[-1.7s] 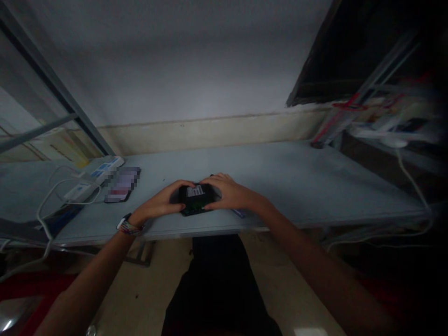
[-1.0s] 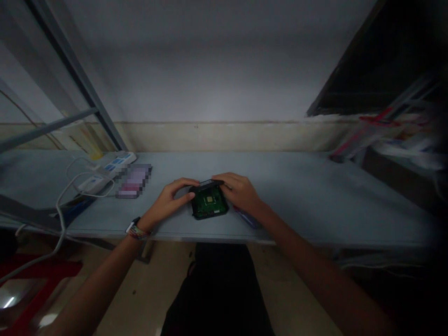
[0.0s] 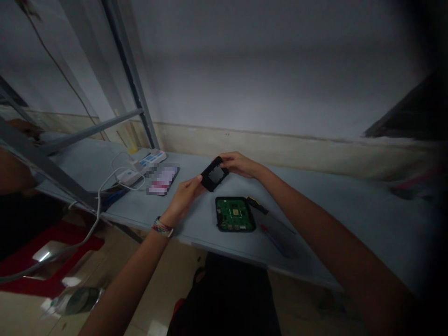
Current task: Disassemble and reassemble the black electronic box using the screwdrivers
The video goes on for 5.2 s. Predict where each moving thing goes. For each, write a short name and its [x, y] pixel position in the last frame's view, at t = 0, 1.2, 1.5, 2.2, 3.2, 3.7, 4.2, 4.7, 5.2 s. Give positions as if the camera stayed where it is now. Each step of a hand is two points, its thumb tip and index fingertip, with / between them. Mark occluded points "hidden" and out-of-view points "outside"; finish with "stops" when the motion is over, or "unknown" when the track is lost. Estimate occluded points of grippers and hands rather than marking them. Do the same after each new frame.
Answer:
black box lid: [215, 174] [204, 182] [219, 170] [229, 184] [229, 184] [229, 184] [229, 183] [231, 184] [239, 184]
black and yellow screwdriver: [258, 205] [258, 205] [258, 205] [258, 205] [262, 202] [270, 196] [297, 192] [296, 191] [300, 195]
blue and red screwdriver: [279, 242] [279, 242] [279, 242] [279, 242] [269, 230] [280, 203] [303, 203] [305, 207] [307, 212]
left hand: [204, 175]/[210, 176] [185, 188]/[188, 183] [193, 190]/[195, 183] [231, 234]/[235, 223] [235, 225]/[239, 217] [235, 226]/[236, 218] [226, 189]/[221, 180] [229, 183]/[228, 177] [240, 186]/[237, 179]
right hand: [219, 168]/[215, 165] [202, 176]/[199, 173] [220, 169]/[218, 168] [243, 176]/[241, 176] [263, 234]/[258, 210] [283, 206]/[274, 199] [302, 202]/[300, 200] [294, 203]/[294, 195] [278, 200]/[266, 192]

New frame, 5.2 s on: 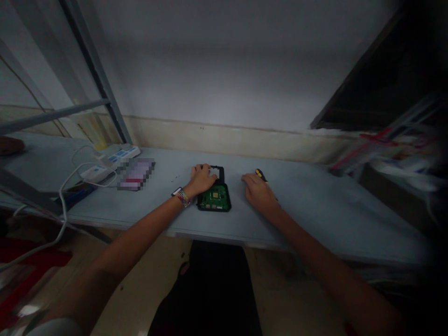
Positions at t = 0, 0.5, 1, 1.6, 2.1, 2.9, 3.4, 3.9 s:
left hand: [215, 175]/[212, 170] [215, 171]/[214, 168] [214, 169]/[213, 166] [201, 172]/[209, 166] stops
right hand: [248, 185]/[238, 179] [230, 172]/[229, 170] [229, 165]/[226, 162] [235, 171]/[228, 167] [239, 175]/[229, 168] [236, 172]/[229, 169] [236, 173]/[231, 171] [234, 173]/[227, 174]

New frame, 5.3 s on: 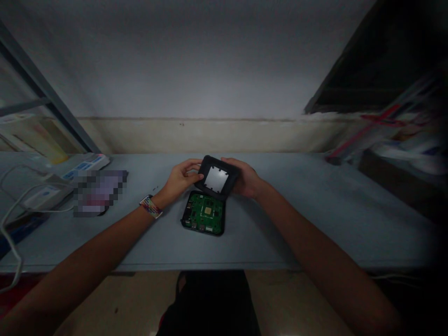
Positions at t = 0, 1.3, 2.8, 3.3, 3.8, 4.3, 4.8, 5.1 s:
black box lid: [216, 178] [198, 209] [198, 212] [192, 210] [190, 211] [194, 212] [204, 209] [204, 209]
black and yellow screwdriver: [256, 178] [256, 178] [256, 178] [256, 178] [256, 178] [256, 178] [254, 173] [252, 170]
left hand: [206, 176]/[205, 163] [185, 161]/[191, 159] [185, 159]/[191, 160] [185, 160]/[190, 162] [188, 160]/[192, 164] [202, 176]/[204, 178] [218, 201]/[221, 192] [218, 201]/[221, 192]
right hand: [219, 158]/[215, 166] [200, 229]/[190, 203] [194, 203]/[185, 197] [188, 221]/[177, 207] [188, 220]/[176, 208] [188, 216]/[181, 200] [246, 162]/[254, 160] [250, 171]/[255, 173]

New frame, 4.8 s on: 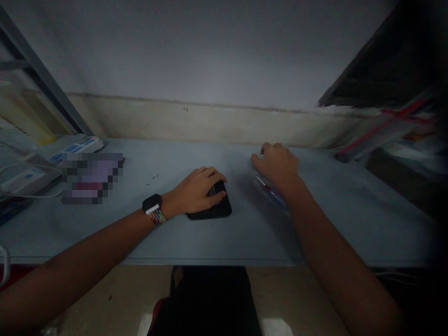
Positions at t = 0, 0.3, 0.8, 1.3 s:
black and yellow screwdriver: [261, 165] [260, 162] [250, 138] [190, 166]
right hand: [254, 154]/[262, 152] [256, 164]/[261, 166] [244, 139]/[249, 131] [190, 172]/[196, 162]

